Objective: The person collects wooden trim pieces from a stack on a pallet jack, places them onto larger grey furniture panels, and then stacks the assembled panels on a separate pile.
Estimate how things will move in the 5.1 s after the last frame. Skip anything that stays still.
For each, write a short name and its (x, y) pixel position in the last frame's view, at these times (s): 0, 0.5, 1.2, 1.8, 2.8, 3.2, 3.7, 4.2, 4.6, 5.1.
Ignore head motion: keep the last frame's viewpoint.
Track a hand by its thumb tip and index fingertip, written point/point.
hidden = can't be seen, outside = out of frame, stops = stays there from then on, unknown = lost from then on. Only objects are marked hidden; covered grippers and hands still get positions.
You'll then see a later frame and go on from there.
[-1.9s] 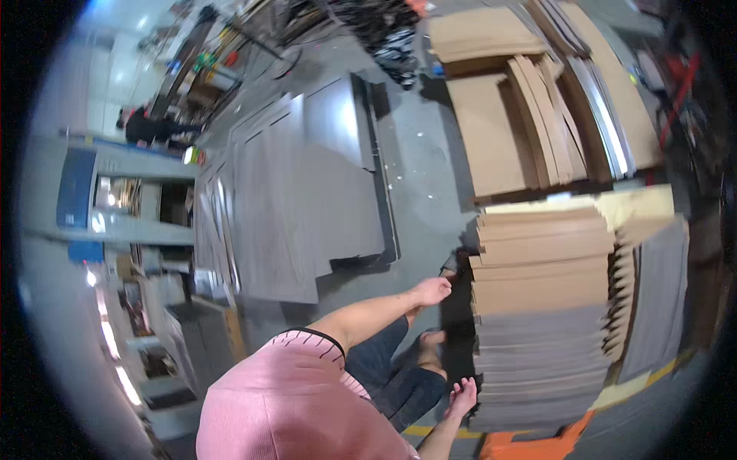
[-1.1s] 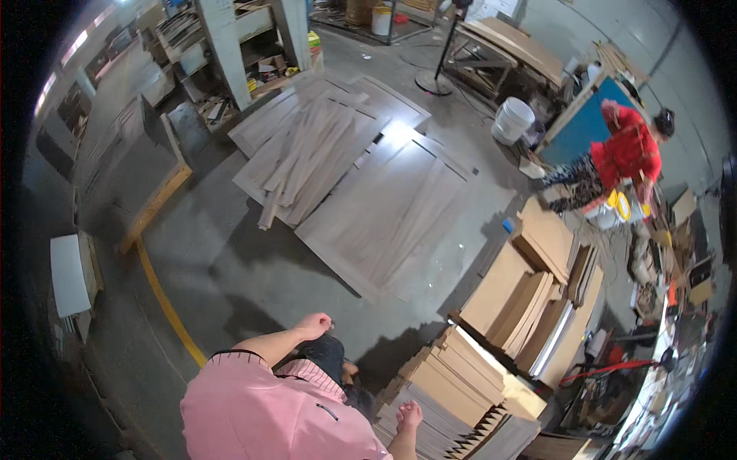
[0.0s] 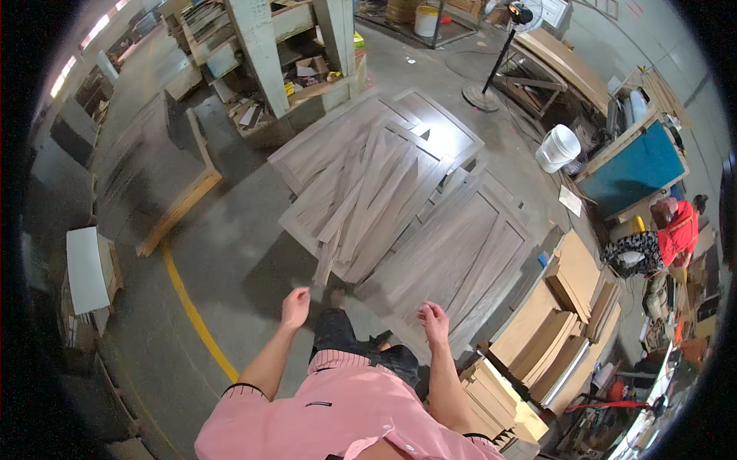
bundle of grey wooden trim strips: (368, 195) (368, 195) (366, 207) (356, 205) (371, 209) (354, 211) (438, 285) (403, 453) outside outside
left hand: (308, 294)/(307, 290) (358, 233)/(352, 209) (334, 225)/(332, 204) (329, 227)/(321, 212) (359, 234)/(346, 212) (338, 234)/(332, 216) (382, 319)/(399, 294) (348, 403)/(380, 406) (361, 432)/(384, 433) outside/(405, 459)
right hand: (427, 306)/(423, 303) (377, 280)/(377, 279) (369, 254)/(392, 249) (353, 235)/(374, 234) (356, 277)/(376, 280) (353, 261)/(365, 262) (408, 314)/(413, 306) (394, 457)/(407, 442) outside outside

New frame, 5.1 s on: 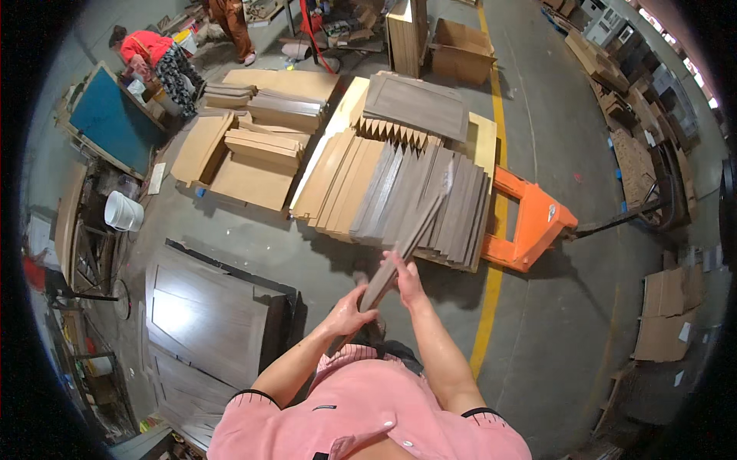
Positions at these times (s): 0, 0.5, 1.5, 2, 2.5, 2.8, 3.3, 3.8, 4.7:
bundle of grey wooden trim strips: (401, 253) (380, 179) hidden hidden hidden hidden hidden hidden hidden
small bunch of grey trim strips: hidden hidden (231, 420) (231, 420) (231, 420) (228, 422) (230, 419) (218, 421) (228, 451)
pointed grey trim strips: hidden hidden hidden hidden hidden hidden hidden (204, 397) (214, 409)
left hand: (377, 312)/(370, 288) (370, 225)/(361, 209) (343, 299)/(338, 303) (380, 390)/(384, 390) (309, 417)/(312, 417) (273, 414)/(273, 424) (266, 410)/(268, 417) (248, 414)/(250, 424) (251, 447)/(251, 452)
right hand: (394, 254)/(392, 247) (479, 345)/(474, 347) (435, 223)/(434, 224) (399, 240)/(398, 239) (295, 314)/(296, 312) (257, 353)/(255, 349) (230, 378)/(231, 375) (237, 390)/(238, 386) (243, 420)/(231, 406)

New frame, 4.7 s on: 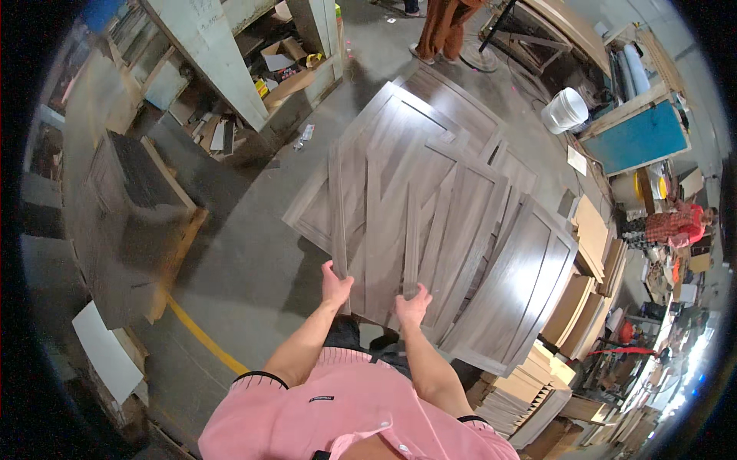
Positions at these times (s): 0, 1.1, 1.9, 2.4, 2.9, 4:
small bunch of grey trim strips: (339, 224) (417, 267) (441, 265) (518, 394) (541, 404) hidden
pointed grey trim strips: (412, 242) (482, 315) (416, 456) (430, 451) (483, 457) (533, 433)
left hand: (350, 278)/(332, 261) (410, 308)/(397, 284) (423, 316)/(415, 292) (502, 401)/(505, 391) (518, 396)/(523, 391) (516, 402)/(520, 394)
right hand: (401, 297)/(421, 285) (446, 359)/(464, 355) (378, 447)/(375, 452) (390, 442)/(386, 447) (443, 459)/outside (509, 440)/(508, 441)

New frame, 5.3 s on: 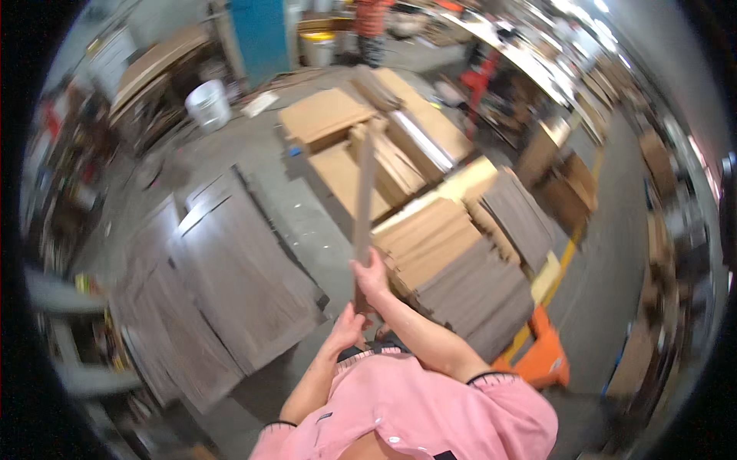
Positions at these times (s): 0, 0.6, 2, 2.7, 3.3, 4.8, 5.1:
pointed grey trim strips: (364, 216) (466, 298) (465, 284) (472, 291) (472, 291) hidden hidden
left hand: (365, 315)/(366, 307) (349, 334)/(345, 326) (337, 369)/(331, 366) (365, 307)/(360, 297) (377, 294)/(374, 284) (294, 349)/(294, 350) (272, 349)/(285, 345)
right hand: (352, 260)/(364, 246) (448, 307)/(461, 311) (447, 301)/(448, 302) (447, 327)/(446, 328) (452, 344)/(451, 343) (466, 343)/(464, 342) (466, 329)/(467, 324)

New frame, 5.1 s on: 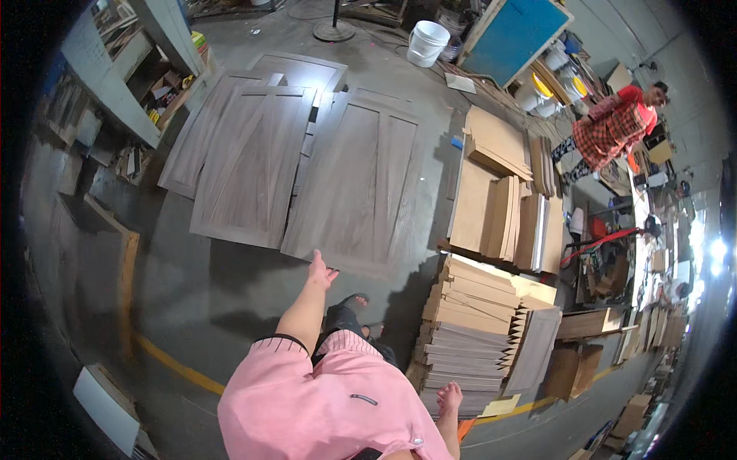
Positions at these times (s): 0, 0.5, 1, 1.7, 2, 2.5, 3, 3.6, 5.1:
grey wooden trim strip: (382, 184) (382, 184) (382, 184) (379, 176) (318, 168) (323, 175) (377, 189) (378, 186) (468, 214)
left hand: (315, 249)/(322, 257) (325, 272)/(326, 284) (385, 244)/(368, 236) (385, 218)/(369, 210) (330, 220)/(312, 211) (325, 231)/(308, 217) (381, 232)/(367, 216) (381, 237)/(369, 215) (434, 233)/(428, 229)
right hand: (450, 383)/(451, 381) (444, 384)/(446, 380) (438, 387)/(440, 383) (423, 398)/(422, 395) (435, 382)/(436, 379) (434, 375)/(434, 373) (425, 393)/(425, 391) (438, 375)/(437, 373) (510, 243)/(512, 244)

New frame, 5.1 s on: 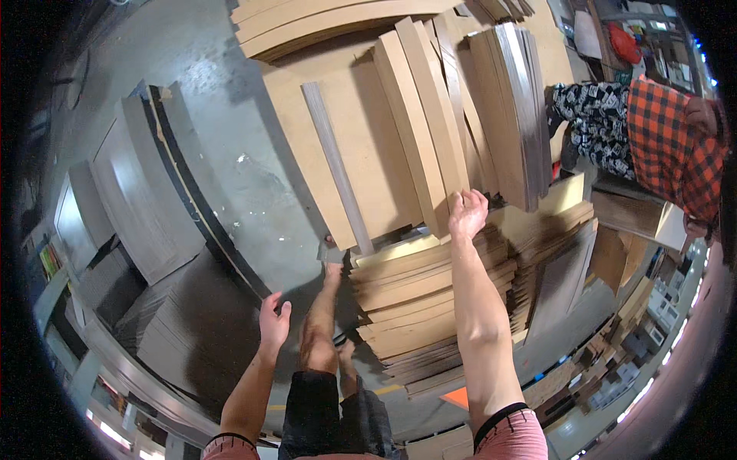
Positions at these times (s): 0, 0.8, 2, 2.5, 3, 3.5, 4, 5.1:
flat grey wooden slat: (454, 103) (295, 437) (183, 408) (168, 390) (166, 387) hidden hidden hidden
left hand: (287, 305)/(279, 294) outside/(309, 456) (142, 385)/(125, 372) (149, 377)/(129, 365) (153, 382)/(131, 366) (197, 409)/(178, 401) (214, 414)/(187, 402) (223, 419)/(202, 409)
right hand: (458, 196)/(464, 192) (377, 456)/(381, 443) (220, 424)/(224, 426) (225, 421)/(229, 425) (229, 423)/(228, 425) (222, 432)/(220, 425) (371, 395)/(379, 393) (314, 444)/(326, 440)

